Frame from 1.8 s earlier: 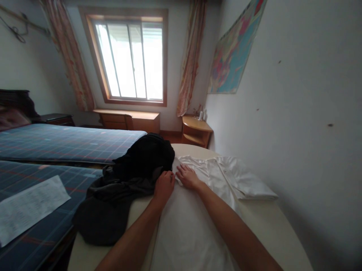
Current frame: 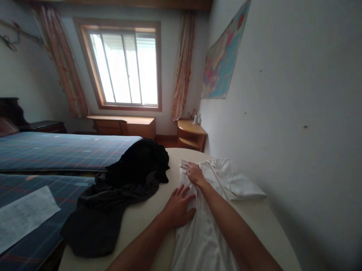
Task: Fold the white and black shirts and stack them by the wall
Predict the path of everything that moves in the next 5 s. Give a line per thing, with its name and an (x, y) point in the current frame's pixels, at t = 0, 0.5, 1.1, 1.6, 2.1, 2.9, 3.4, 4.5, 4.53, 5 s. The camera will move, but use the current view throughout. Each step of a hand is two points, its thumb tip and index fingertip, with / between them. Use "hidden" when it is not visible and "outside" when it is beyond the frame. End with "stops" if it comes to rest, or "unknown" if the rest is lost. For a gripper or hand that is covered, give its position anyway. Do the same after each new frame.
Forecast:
white shirt: (201, 215) (199, 210) (201, 216) (198, 214) (194, 218) (198, 223) (198, 221) stops
left hand: (193, 212)/(197, 196) (193, 212)/(196, 196) (192, 209)/(193, 194) (185, 226)/(185, 209) (172, 235)/(170, 218) outside/(200, 268) outside outside outside outside
right hand: (187, 170)/(184, 165) (183, 163)/(180, 161) (187, 183)/(184, 178) (183, 176)/(182, 170) (192, 191)/(195, 184) (197, 208)/(193, 197) (195, 203)/(189, 194) (192, 194)/(189, 187) (192, 195)/(189, 188) (195, 196)/(190, 189)

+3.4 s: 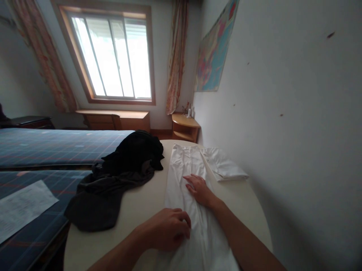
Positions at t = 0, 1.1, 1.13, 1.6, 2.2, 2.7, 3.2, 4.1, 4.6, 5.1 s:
left hand: (180, 240)/(190, 244) (185, 243)/(193, 246) (185, 244)/(194, 247) (189, 255)/(197, 255) (191, 257)/(199, 257) (193, 254)/(197, 254) (194, 254)/(204, 242) (201, 249)/(200, 249) (203, 270)/(208, 268) (184, 222)/(192, 226)
right hand: (187, 184)/(182, 177) (184, 177)/(182, 172) (185, 178)/(182, 173) (187, 179)/(183, 174) (189, 179)/(184, 174) (186, 177)/(183, 171) (195, 178)/(188, 176) (192, 176)/(189, 175) (190, 178)/(188, 179) (186, 172)/(184, 170)

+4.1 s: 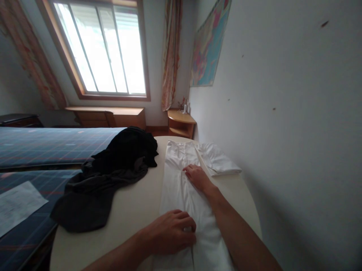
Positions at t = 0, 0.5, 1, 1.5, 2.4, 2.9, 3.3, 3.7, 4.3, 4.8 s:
left hand: (193, 244)/(192, 243) (195, 265)/(200, 262) (177, 218)/(185, 222) (182, 225)/(189, 227) (179, 228)/(183, 229) (181, 253)/(189, 255) (178, 256)/(186, 258) (189, 267)/outside (191, 262)/(206, 269) (183, 230)/(197, 217)
right hand: (186, 171)/(183, 171) (184, 174)/(182, 174) (180, 168)/(178, 166) (183, 164)/(180, 163) (177, 168)/(181, 162) (181, 174)/(181, 168) (179, 175)/(180, 167) (179, 173)/(179, 171) (181, 172)/(180, 165) (179, 179)/(177, 171)

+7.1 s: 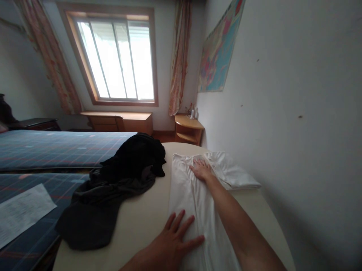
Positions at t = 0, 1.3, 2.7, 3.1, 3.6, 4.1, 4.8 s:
white shirt: (195, 208) (191, 199) (193, 205) (193, 206) (194, 200) (191, 197) (193, 246)
left hand: outside/(205, 240) (179, 229)/(184, 206) outside outside (174, 203)/(178, 198) (174, 251)/(187, 232) outside/(182, 269)
right hand: (190, 165)/(195, 160) (186, 191)/(190, 180) outside/(190, 263) outside (215, 209)/(212, 205) (213, 244)/(201, 227) outside/(209, 268)

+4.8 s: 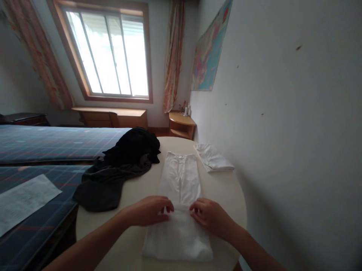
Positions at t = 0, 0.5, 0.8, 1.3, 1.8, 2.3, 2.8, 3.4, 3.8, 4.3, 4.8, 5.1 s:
white shirt: (180, 202) (180, 201) (180, 200) (181, 185) (178, 200) (176, 215) (177, 213) (176, 202) (177, 204) (177, 202) (177, 201) (178, 190)
left hand: (166, 221)/(172, 215) (165, 210)/(168, 205) (166, 207)/(171, 203) (175, 165)/(178, 158) (175, 195)/(175, 181) (168, 193)/(168, 187) (163, 192)/(166, 187) (165, 162)/(167, 158) (166, 171)/(169, 162) (170, 176)/(169, 167) (162, 169)/(163, 166) (163, 159)/(165, 155)
right hand: (193, 215)/(190, 214) (193, 212)/(190, 206) (191, 210)/(189, 208) (191, 165)/(189, 160) (183, 192)/(181, 179) (186, 193)/(186, 187) (190, 194)/(190, 191) (191, 164)/(188, 163) (191, 168)/(187, 164) (179, 178)/(180, 169) (190, 170)/(190, 167) (192, 159)/(190, 157)

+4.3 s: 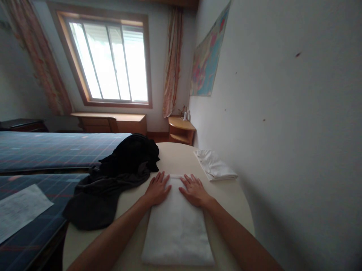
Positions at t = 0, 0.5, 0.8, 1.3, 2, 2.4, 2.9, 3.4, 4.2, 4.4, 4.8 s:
white shirt: (178, 215) (178, 214) (179, 201) (179, 199) (178, 208) (179, 208) (178, 208) (178, 208) (183, 206) (190, 212) (194, 213)
left hand: (170, 186)/(169, 175) (161, 178)/(162, 174) (163, 168)/(165, 163) (163, 180)/(163, 174) (148, 225)/(158, 220) (165, 199)/(167, 196) (157, 190)/(159, 185) (157, 191)/(161, 184) (162, 199)/(164, 187) (169, 206)/(175, 191) (171, 213)/(183, 213)
right hand: (180, 188)/(181, 178) (191, 178)/(190, 175) (193, 168)/(191, 164) (199, 176)/(196, 169) (205, 225)/(198, 220) (208, 196)/(203, 189) (198, 193)/(195, 190) (203, 189)/(195, 188) (179, 213)/(182, 194) (189, 196)/(194, 191) (190, 193)/(193, 194)

